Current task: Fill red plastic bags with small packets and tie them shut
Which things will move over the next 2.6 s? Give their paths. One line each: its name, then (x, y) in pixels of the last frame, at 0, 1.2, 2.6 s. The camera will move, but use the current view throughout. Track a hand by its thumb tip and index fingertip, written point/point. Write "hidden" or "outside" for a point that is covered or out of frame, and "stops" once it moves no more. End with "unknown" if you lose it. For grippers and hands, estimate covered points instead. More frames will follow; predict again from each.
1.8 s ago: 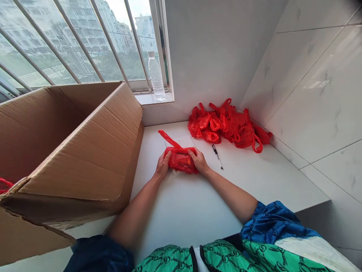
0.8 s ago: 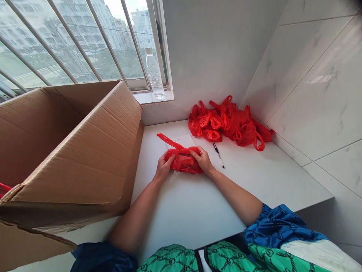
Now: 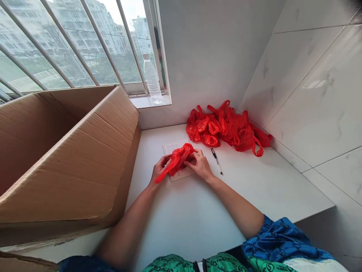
tied red plastic bag: (179, 159) (181, 163) (187, 164)
left hand: (170, 159)/(172, 156) (175, 163)/(175, 161) (189, 165)/(190, 155)
right hand: (185, 161)/(188, 158) (186, 159)/(188, 158) (196, 168)/(196, 168)

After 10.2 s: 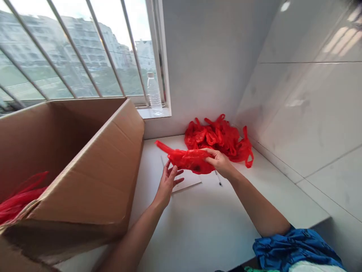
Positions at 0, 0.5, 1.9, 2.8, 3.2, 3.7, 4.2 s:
tied red plastic bag: (192, 160) (180, 175) (185, 177) (185, 178) (183, 178) (182, 178) (186, 178)
left hand: (176, 165)/(174, 160) (165, 175)/(165, 172) (172, 172)/(171, 162) (186, 178)/(184, 166) stops
right hand: (203, 157)/(196, 152) (196, 177)/(198, 179) (200, 164)/(199, 162) (193, 176)/(188, 168) (188, 175)/(186, 163) (188, 178)/(185, 166) (194, 173)/(192, 160)

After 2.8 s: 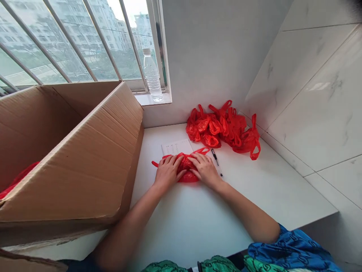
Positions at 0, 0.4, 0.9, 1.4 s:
right hand: (193, 167)/(188, 158) (188, 165)/(186, 153) (188, 168)/(185, 156) (194, 163)/(192, 150)

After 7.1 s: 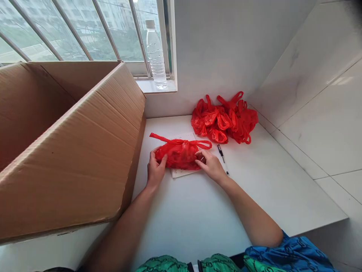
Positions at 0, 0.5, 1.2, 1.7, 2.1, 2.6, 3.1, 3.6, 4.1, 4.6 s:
tied red plastic bag: (180, 155) (179, 155) (181, 153) (181, 155) (181, 155) (179, 156) (177, 150) (191, 153) stops
left hand: (167, 155)/(161, 147) (188, 164)/(193, 157) (175, 156)/(178, 146) (179, 159)/(180, 148) (179, 159)/(180, 149) (166, 153)/(163, 144) (173, 159)/(171, 155) (182, 162)/(185, 155) (188, 159)/(191, 147) (189, 160)/(190, 148)
right hand: (196, 159)/(195, 156) (195, 159)/(191, 155) (187, 156)/(186, 144) (184, 160)/(184, 146) (184, 160)/(184, 147) (189, 157)/(189, 144) (197, 153)/(183, 155) (203, 158)/(201, 145) (193, 155)/(193, 142) (192, 157)/(191, 146)

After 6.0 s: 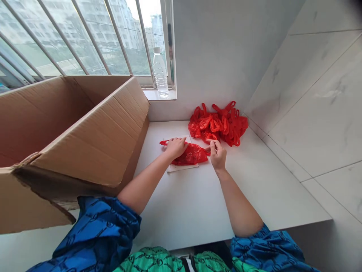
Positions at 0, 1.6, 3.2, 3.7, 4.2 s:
tied red plastic bag: (188, 154) (49, 121) hidden hidden hidden
left hand: (187, 145)/(187, 142) (36, 105)/(47, 92) unknown
right hand: (213, 142)/(207, 141) (190, 161)/(190, 160) (213, 138)/(207, 138) unknown

